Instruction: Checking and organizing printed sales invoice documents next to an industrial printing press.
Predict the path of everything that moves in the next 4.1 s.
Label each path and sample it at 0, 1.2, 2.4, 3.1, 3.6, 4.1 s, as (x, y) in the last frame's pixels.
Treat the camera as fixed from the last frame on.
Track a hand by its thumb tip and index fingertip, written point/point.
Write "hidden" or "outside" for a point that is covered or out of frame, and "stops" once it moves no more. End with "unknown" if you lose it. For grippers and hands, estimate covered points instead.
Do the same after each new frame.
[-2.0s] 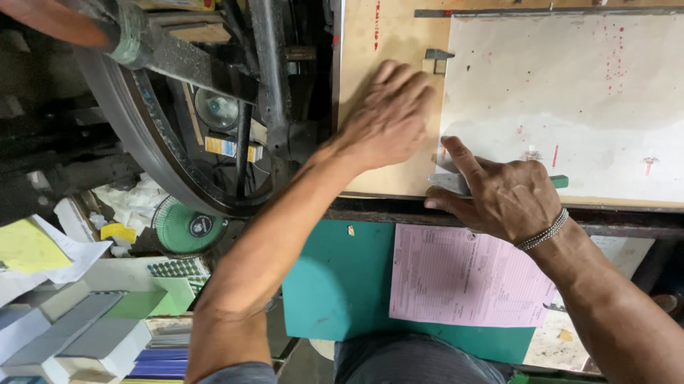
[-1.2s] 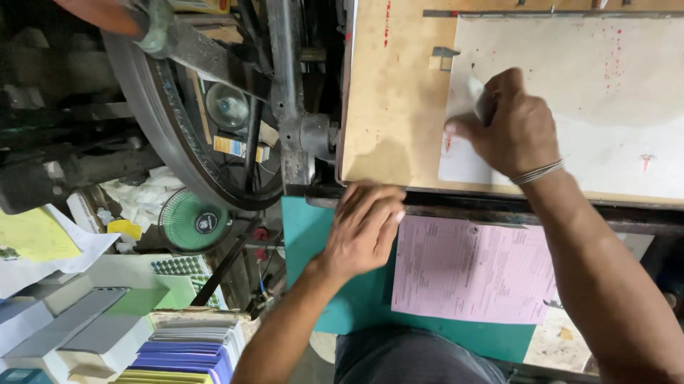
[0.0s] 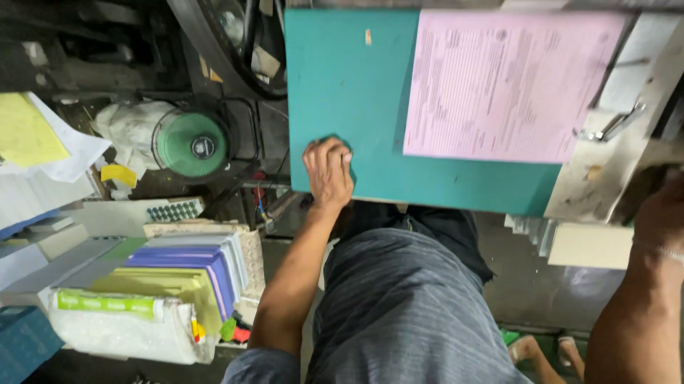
left hand: (350, 152)/(347, 149) (352, 156)/(348, 152) (351, 158)/(350, 152) (359, 155)/(352, 153) (350, 154)/(347, 150) (319, 157)/(320, 149)
right hand: (675, 186)/(670, 182) (615, 187)/(595, 208) (602, 191)/(587, 215) (589, 197)/(575, 214) (585, 201)/(571, 219) (577, 210)/(573, 227)

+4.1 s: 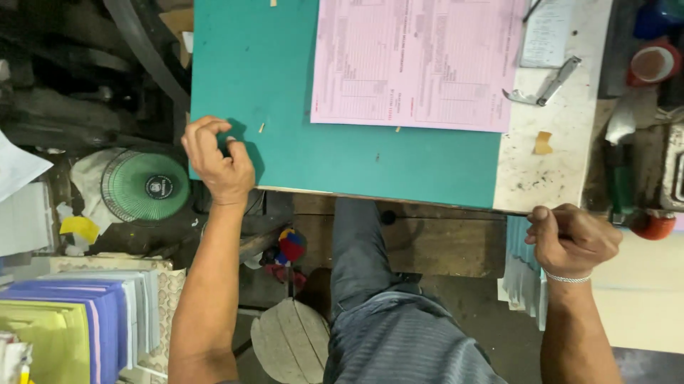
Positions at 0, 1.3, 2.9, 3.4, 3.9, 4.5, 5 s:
left hand: (228, 141)/(225, 129) (230, 126)/(224, 118) unknown
right hand: (545, 204)/(544, 229) (573, 88)/(580, 86) outside unknown

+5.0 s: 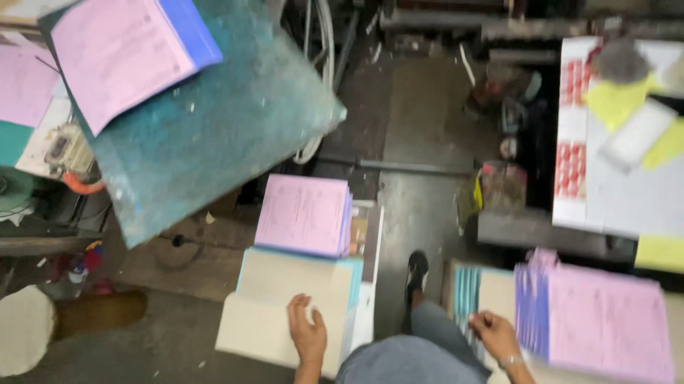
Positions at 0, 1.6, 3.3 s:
left hand: (314, 315)/(309, 303) (372, 60)/(368, 58) (281, 15)/(275, 13)
right hand: (471, 322)/(472, 328) outside outside

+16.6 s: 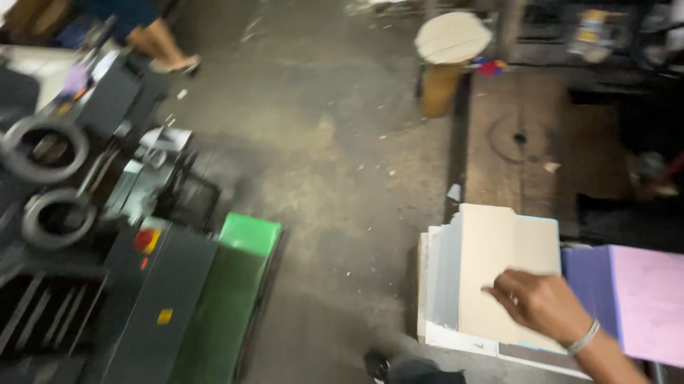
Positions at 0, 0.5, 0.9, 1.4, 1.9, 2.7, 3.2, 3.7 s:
thin stack of pink sales invoices: hidden (672, 29) (672, 29) (672, 29) (672, 29) outside outside outside
right hand: (485, 292)/(502, 291) (401, 258)/(416, 268) (394, 145)/(403, 153) (471, 29)/(474, 38) outside/(612, 17) outside outside unknown

